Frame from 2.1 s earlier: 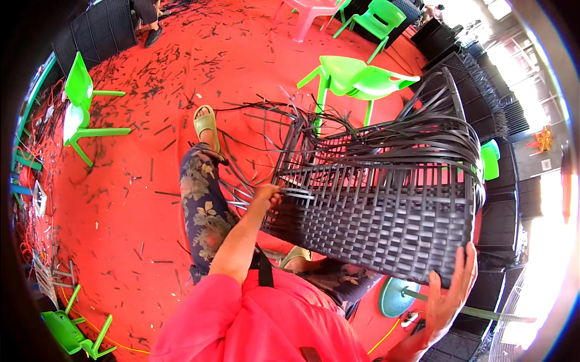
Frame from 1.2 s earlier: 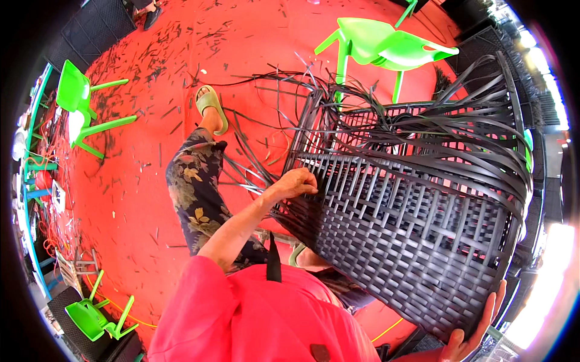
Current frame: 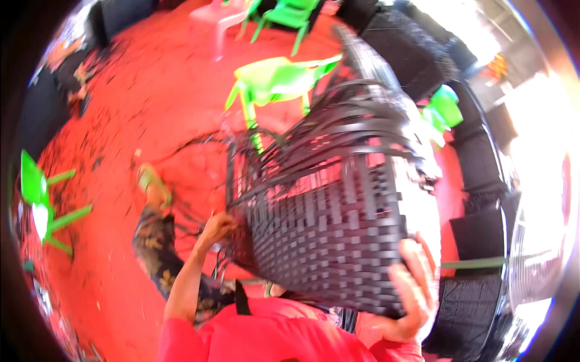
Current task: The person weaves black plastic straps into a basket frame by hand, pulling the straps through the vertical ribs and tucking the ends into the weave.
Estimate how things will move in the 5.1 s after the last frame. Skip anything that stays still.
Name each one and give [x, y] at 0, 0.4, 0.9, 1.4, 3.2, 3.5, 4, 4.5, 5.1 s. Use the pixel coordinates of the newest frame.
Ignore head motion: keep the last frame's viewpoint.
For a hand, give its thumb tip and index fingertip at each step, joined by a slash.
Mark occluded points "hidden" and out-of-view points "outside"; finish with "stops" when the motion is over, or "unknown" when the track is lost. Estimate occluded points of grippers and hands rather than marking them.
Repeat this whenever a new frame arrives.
black woven basket frame: [331, 204] [304, 173] [265, 163] [257, 168] [299, 175] [270, 170] [203, 169] stops
black plastic weaving strap: hidden hidden hidden hidden hidden hidden hidden [311, 208] [311, 223]
left hand: [236, 224]/[235, 224] [226, 232]/[223, 239] [221, 221]/[224, 229] [135, 202]/[147, 204] [211, 244]/[216, 217] [167, 232]/[183, 218] [305, 293]/[280, 252] [279, 218]/[313, 200] [285, 223]/[323, 202]
right hand: [354, 326]/[389, 269] [327, 331]/[299, 325] [310, 346]/[293, 327] [332, 234]/[349, 215] [389, 194]/[371, 196] [380, 214]/[366, 202] [316, 243]/[325, 222] [318, 235]/[326, 217] [311, 240]/[327, 220]

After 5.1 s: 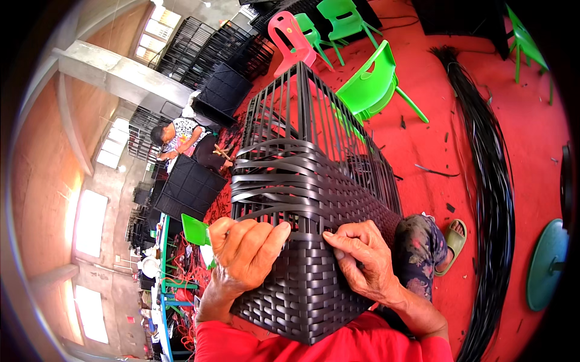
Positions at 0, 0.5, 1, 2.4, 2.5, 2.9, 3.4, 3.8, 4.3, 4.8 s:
black woven basket frame: [306, 204] [311, 195] [308, 197] [326, 187] stops
black plastic weaving strap: [306, 237] [307, 230] [312, 227] [222, 213] [222, 213] [195, 226] [171, 258] [158, 259] [158, 188] [342, 181]
left hand: [277, 237]/[285, 222] [272, 228]/[281, 215] [282, 228]/[286, 218] [192, 214]/[189, 206] [197, 215]/[195, 207] [174, 228]/[172, 224] [157, 239]/[144, 235] [151, 239]/[135, 228] [166, 193]/[160, 190] [200, 201]/[197, 196]
right hand: [339, 253]/[327, 234] [341, 243]/[333, 223] [340, 246]/[336, 220] [389, 237]/[382, 225] [401, 230]/[394, 217] [433, 198]/[422, 183] [117, 221]/[148, 212] [130, 235]/[156, 229] [143, 209]/[210, 196] [539, 158]/[543, 170]

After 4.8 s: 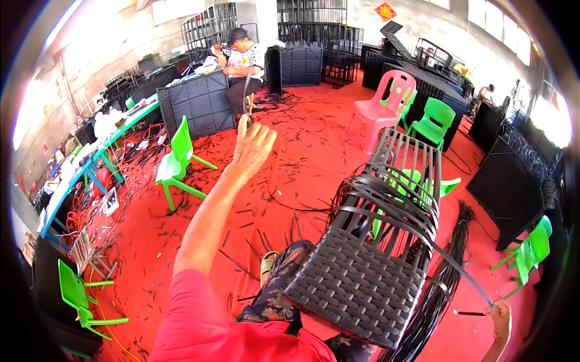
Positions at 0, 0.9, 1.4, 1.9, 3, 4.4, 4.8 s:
black woven basket frame: [376, 240] [376, 240] [376, 240] [379, 233] [375, 237] [382, 231] [382, 226]
black plastic weaving strap: [435, 249] [432, 221] [448, 289] [431, 280] [422, 280] [439, 275] [427, 271]
left hand: [266, 139]/[270, 133] [438, 264]/[456, 253] [436, 248]/[450, 247] [412, 266]/[421, 257] [399, 259]/[408, 251] [399, 256]/[419, 253] [401, 256]/[422, 252]
right hand: [493, 306]/[490, 313] [464, 281]/[454, 278] [454, 280]/[442, 276] [426, 304]/[419, 305] [410, 294]/[406, 290] [448, 279]/[449, 276] [440, 277]/[432, 270]

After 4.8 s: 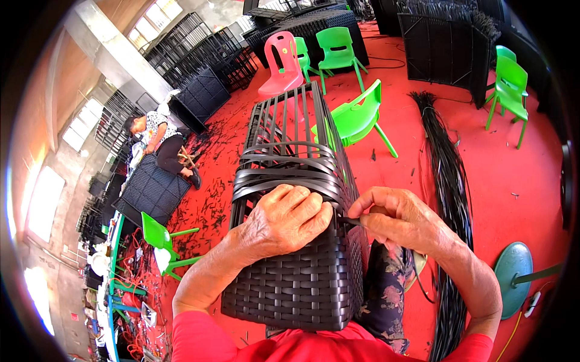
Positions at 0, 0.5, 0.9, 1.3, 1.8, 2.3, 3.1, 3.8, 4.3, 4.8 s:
black woven basket frame: [295, 199] [291, 206] [292, 209] [289, 207] [291, 205] [291, 205] [291, 209] [268, 218] [284, 216] [269, 220]
black plastic weaving strap: [350, 221] [346, 218] [340, 219] [336, 225] [346, 229] [306, 225] [319, 215] [257, 225] [288, 220] [247, 229]
left hand: [312, 222]/[327, 206] [317, 216]/[321, 209] [314, 209]/[321, 202] [326, 229]/[315, 219] [302, 226]/[283, 227] [276, 222]/[264, 229] [303, 226]/[308, 213] [236, 220]/[250, 220] [277, 226]/[280, 219] [223, 224]/[230, 230]
right hand: [366, 220]/[355, 216] [366, 217]/[363, 209] [348, 218]/[352, 212] [344, 224]/[349, 221] [388, 225]/[388, 229] [348, 205]/[350, 200] [323, 212]/[336, 219] [269, 224]/[280, 222] [291, 218]/[307, 220] [265, 211]/[275, 207]

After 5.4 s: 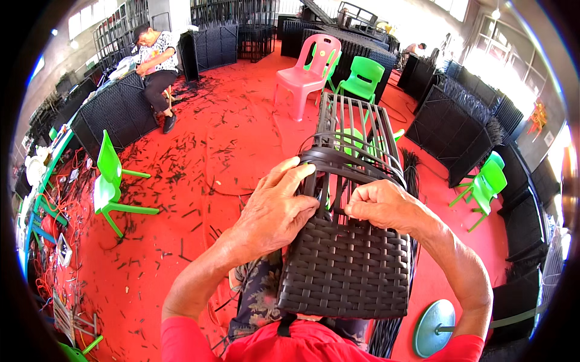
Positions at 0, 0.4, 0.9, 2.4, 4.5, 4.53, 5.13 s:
black woven basket frame: [349, 204] [346, 205] [340, 207] [403, 230] [412, 230] [412, 231] [403, 229]
black plastic weaving strap: [335, 211] [325, 206] [317, 212] [425, 237] [442, 232] [442, 232] [410, 240]
left hand: [310, 212]/[311, 202] [313, 208]/[316, 201] [285, 209]/[291, 220] [407, 232]/[406, 242] [437, 234]/[432, 240] [437, 234]/[432, 239] [401, 240]/[396, 247]
right hand: [345, 208]/[354, 219] [334, 205]/[339, 206] [358, 257]/[357, 242] [448, 256]/[451, 256] [447, 228]/[449, 222] [447, 229]/[450, 223] [424, 237]/[432, 238]

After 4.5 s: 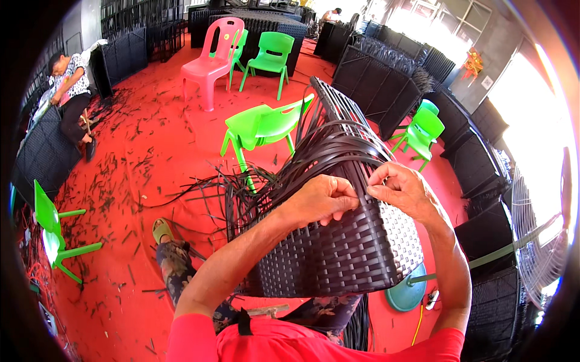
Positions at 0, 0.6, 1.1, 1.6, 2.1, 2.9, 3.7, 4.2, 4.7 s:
black woven basket frame: [326, 204] [315, 204] [313, 205] [301, 215] [299, 213] [299, 216] [303, 216] [297, 219] [298, 222]
black plastic weaving strap: [364, 198] [327, 215] [340, 213] [328, 218] [317, 221] [312, 231] [310, 227] [301, 237] [294, 235]
left hand: [358, 202]/[353, 209] [317, 217]/[315, 225] [334, 217]/[341, 217] [319, 224]/[319, 231] [302, 219]/[313, 225] [300, 236]/[300, 242] [307, 230]/[316, 225] [294, 241]/[294, 246] [283, 229]/[293, 233]
right hand: [369, 193]/[372, 185] [342, 209]/[354, 207] [353, 210]/[362, 206] [342, 201]/[343, 194] [323, 219]/[335, 218] [326, 215]/[324, 207] [311, 226]/[323, 222] [310, 219]/[310, 217] [297, 234]/[309, 234]

